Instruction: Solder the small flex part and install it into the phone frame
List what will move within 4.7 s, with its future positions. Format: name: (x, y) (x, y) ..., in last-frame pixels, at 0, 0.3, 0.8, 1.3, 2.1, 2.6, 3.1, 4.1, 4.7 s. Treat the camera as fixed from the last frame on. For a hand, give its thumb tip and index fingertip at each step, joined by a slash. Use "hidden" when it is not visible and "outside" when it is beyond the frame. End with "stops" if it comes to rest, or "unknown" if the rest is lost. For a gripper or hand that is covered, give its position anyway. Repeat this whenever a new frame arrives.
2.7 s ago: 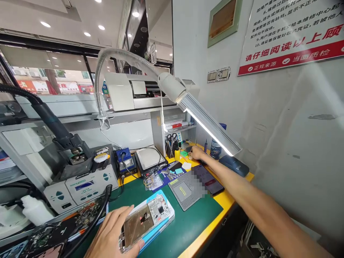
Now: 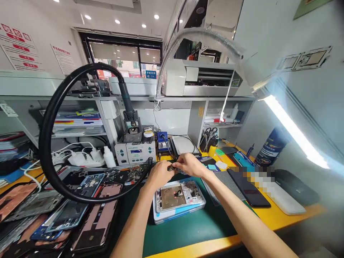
small glass jar with white label: (170, 169) (170, 172) (172, 174) (173, 174) (173, 175) (175, 175) (176, 174) hidden hidden
small black jar cap: (172, 166) (173, 169) (174, 171) (176, 172) (176, 171) (178, 168) (179, 165) (189, 159) (196, 179)
left hand: (175, 171)/(173, 167) (176, 175)/(173, 172) (179, 178)/(176, 175) (180, 177)/(177, 174) (179, 177)/(176, 174) (180, 177)/(178, 172) (180, 177)/(179, 174) (181, 178)/(181, 181) (186, 176)/(181, 179)
right hand: (173, 165)/(177, 166) (175, 168)/(179, 170) (176, 169)/(180, 172) (175, 172)/(177, 170) (175, 170)/(179, 171) (178, 167)/(179, 167) (180, 166)/(180, 165) (190, 159)/(189, 159) (196, 181)/(195, 177)

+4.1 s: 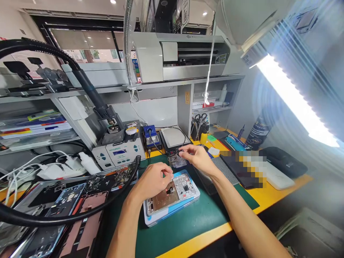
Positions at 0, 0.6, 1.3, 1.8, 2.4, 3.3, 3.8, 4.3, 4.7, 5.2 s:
small black jar cap: (179, 152) (187, 172) (183, 171) (186, 171) (186, 171) (181, 171) (180, 170) (199, 159) (173, 158) (169, 161)
left hand: (171, 175)/(172, 177) (177, 171)/(173, 174) (176, 170)/(171, 173) (175, 170)/(171, 172) (175, 170)/(171, 169) (173, 169)/(169, 171) (173, 171)/(169, 171) (166, 163)/(162, 164) (167, 170)/(165, 167) (170, 172)/(168, 169)
right hand: (179, 153)/(179, 152) (187, 175)/(186, 170) (183, 173)/(182, 169) (186, 173)/(186, 169) (187, 174)/(186, 170) (181, 172)/(181, 170) (180, 171)/(180, 169) (200, 161)/(200, 157) (174, 159)/(174, 156) (170, 164)/(167, 160)

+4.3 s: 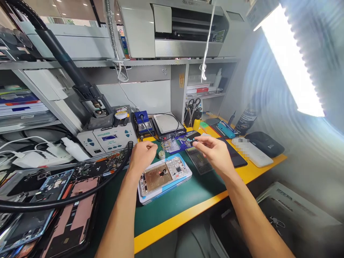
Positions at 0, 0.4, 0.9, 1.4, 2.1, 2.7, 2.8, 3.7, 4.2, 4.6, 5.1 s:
small glass jar with white label: (162, 155) (162, 154) (162, 155) (160, 155) (167, 150) (163, 159) (162, 161) (161, 151) (169, 153) stops
small black jar cap: (192, 142) (166, 142) (162, 145) (161, 147) (163, 146) (167, 145) (166, 147) (167, 142) (175, 146) stops
left hand: (160, 147)/(156, 148) (161, 154)/(159, 152) (164, 156)/(162, 153) (164, 156)/(163, 153) (171, 150)/(169, 149) (162, 153)/(172, 157) (161, 154)/(172, 158) (160, 141)/(167, 147) (168, 145)/(174, 151) (168, 144)/(174, 150) (168, 143)/(174, 147)
right hand: (194, 143)/(193, 140) (167, 143)/(167, 140) (163, 148)/(161, 144) (158, 151)/(161, 149) (165, 144)/(174, 145) (169, 146)/(163, 146) (169, 147)/(164, 146) (168, 142)/(177, 149) (168, 137)/(187, 154) (167, 142)/(190, 157) (168, 139)/(182, 148)

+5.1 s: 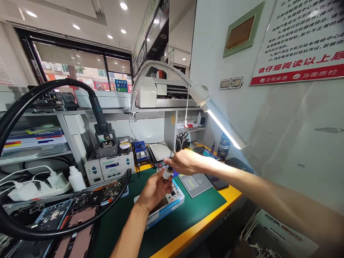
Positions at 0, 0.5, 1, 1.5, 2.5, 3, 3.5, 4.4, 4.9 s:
silver phone frame: (163, 201) (163, 201) (163, 201) (163, 201) (163, 201) (163, 201) (162, 197) (156, 171) (156, 171)
left hand: (165, 167)/(169, 170) (166, 168)/(168, 171) (167, 167)/(170, 171) (172, 170)/(174, 174) (155, 166)/(158, 165) (161, 194)/(157, 180) (155, 205)/(156, 184) (140, 169)/(129, 163) (158, 167)/(156, 162)
right hand: (166, 163)/(176, 171) (169, 165)/(173, 168) (169, 173)/(173, 172) (172, 179)/(173, 174) (196, 151)/(197, 149) (187, 159)/(188, 159) (167, 165)/(170, 171) (170, 159)/(168, 164) (171, 157)/(168, 165)

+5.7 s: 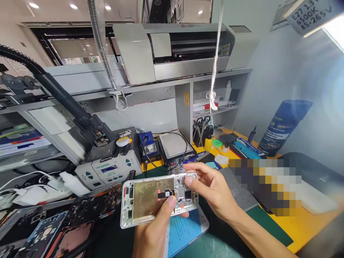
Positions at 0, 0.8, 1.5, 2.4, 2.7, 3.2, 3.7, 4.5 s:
silver phone frame: (160, 199) (163, 201) (162, 200) (127, 191) (127, 192) (129, 191) (128, 192) (136, 198)
long metal tweezers: hidden hidden hidden hidden hidden hidden (223, 139) (253, 180)
right hand: (185, 179)/(183, 169) (186, 181)/(184, 178) (186, 180)/(183, 179) (220, 141)/(218, 142) (205, 126)/(206, 127) (199, 122)/(202, 121) (223, 127)/(229, 137) (225, 178)/(227, 189)

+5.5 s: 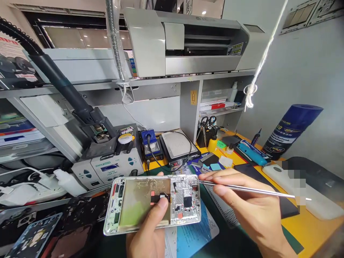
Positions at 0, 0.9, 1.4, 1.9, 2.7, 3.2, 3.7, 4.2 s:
long metal tweezers: (245, 189) (247, 193) (248, 193) (248, 194) (249, 195) (250, 196) (255, 205) (253, 208)
right hand: (214, 188)/(214, 183) (212, 190)/(211, 187) (211, 191)/(210, 188) (211, 190)/(210, 188) (211, 190)/(209, 187) (211, 190)/(210, 188) (211, 193)/(207, 191) (210, 194)/(205, 191)

